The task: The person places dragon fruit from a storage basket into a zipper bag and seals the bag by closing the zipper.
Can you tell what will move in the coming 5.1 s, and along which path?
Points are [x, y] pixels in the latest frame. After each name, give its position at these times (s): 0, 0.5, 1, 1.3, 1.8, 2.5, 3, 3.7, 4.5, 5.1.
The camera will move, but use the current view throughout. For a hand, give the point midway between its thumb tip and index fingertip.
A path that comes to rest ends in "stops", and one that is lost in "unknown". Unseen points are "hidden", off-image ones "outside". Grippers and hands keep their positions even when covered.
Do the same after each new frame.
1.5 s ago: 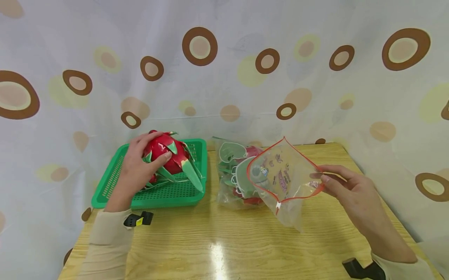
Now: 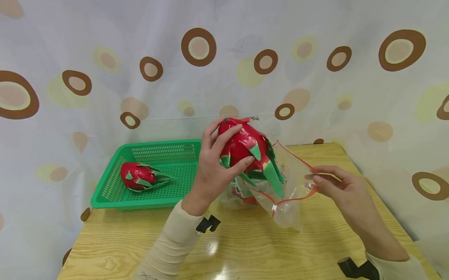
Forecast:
red dragon fruit: [244, 148] [270, 166] [283, 184] [283, 187] [281, 188] [279, 191] [286, 198] [285, 199] [286, 206] [289, 209]
clear bag with red zipper: [284, 189] [289, 197] [297, 207] [295, 212] [295, 211] [291, 210] [290, 214] [291, 214] [285, 210] [286, 213]
left hand: [250, 144] [283, 176] [298, 198] [296, 197] [285, 187] [282, 188] [292, 197] [289, 197] [271, 178] [269, 186]

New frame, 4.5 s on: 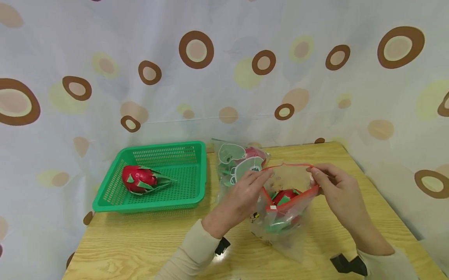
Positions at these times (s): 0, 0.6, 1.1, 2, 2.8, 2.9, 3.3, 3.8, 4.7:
clear bag with red zipper: [286, 210] [287, 213] [291, 214] [299, 204] [292, 201] [291, 200] stops
left hand: [271, 179] [270, 186] [261, 198] [292, 172] [278, 164] [273, 162] [269, 153] [265, 160] [219, 155]
right hand: [311, 171] [313, 174] [323, 172] [323, 156] [318, 164] [318, 165] [331, 156] [325, 159] [324, 162]

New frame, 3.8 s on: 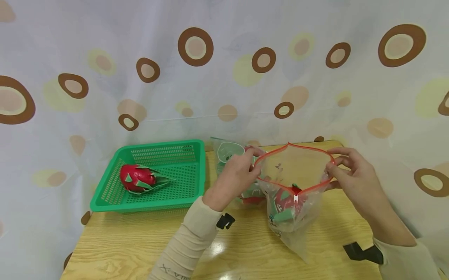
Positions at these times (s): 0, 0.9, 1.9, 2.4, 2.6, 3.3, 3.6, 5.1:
red dragon fruit: [139, 178] [139, 178] [142, 180] [141, 179] [141, 179] [142, 178] [146, 182] [154, 160]
left hand: [265, 159] [219, 154] [158, 159] [145, 166] [145, 167] [153, 172] [158, 176] [167, 157]

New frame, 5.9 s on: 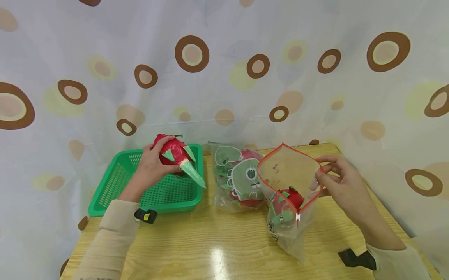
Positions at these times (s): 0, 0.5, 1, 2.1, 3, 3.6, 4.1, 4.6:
red dragon fruit: [173, 153] [195, 146] [219, 141] [263, 137] [290, 165] [294, 180] [292, 186] [289, 187]
clear bag with red zipper: [289, 198] [288, 198] [288, 198] [290, 202] [289, 214] stops
left hand: [185, 151] [205, 147] [229, 142] [273, 143] [297, 174] [301, 190] [298, 199] [295, 196]

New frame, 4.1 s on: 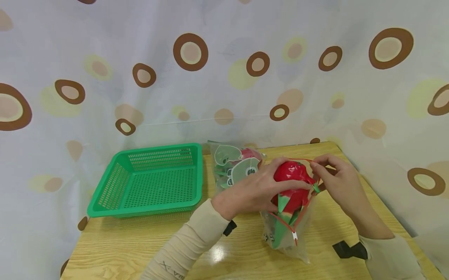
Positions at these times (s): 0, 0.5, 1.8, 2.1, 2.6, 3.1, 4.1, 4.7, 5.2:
red dragon fruit: [292, 186] [289, 188] [285, 194] [285, 198] [293, 197] [295, 193] [291, 190] [291, 192] [284, 192]
clear bag with red zipper: [288, 218] [289, 216] [291, 213] [291, 215] [300, 215] [301, 214] [310, 199] [311, 197] [306, 198]
left hand: [299, 199] [296, 196] [279, 168] [288, 168] [289, 166] [288, 162] [274, 163] [272, 176] [257, 174]
right hand: [312, 165] [310, 165] [314, 167] [312, 169] [314, 180] [311, 219] [354, 195] [354, 180] [355, 179]

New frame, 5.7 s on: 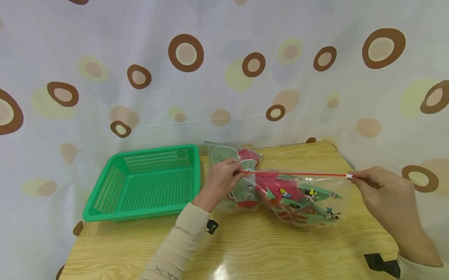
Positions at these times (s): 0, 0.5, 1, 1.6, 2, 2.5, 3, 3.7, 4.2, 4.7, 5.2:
red dragon fruit: [280, 191] [277, 190] [283, 191] [269, 186] [273, 189] [273, 189] [273, 189] [272, 189] [269, 187] [267, 186] [265, 185]
clear bag with red zipper: [300, 198] [297, 197] [302, 197] [296, 196] [293, 195] [291, 195] [291, 195] [292, 196] [294, 198] stops
left hand: [248, 173] [248, 173] [279, 175] [325, 187] [343, 186] [343, 184] [341, 181] [332, 182] [323, 182] [315, 182] [306, 182]
right hand: [351, 176] [344, 173] [344, 172] [343, 173] [343, 174] [343, 179] [343, 179] [341, 181] stops

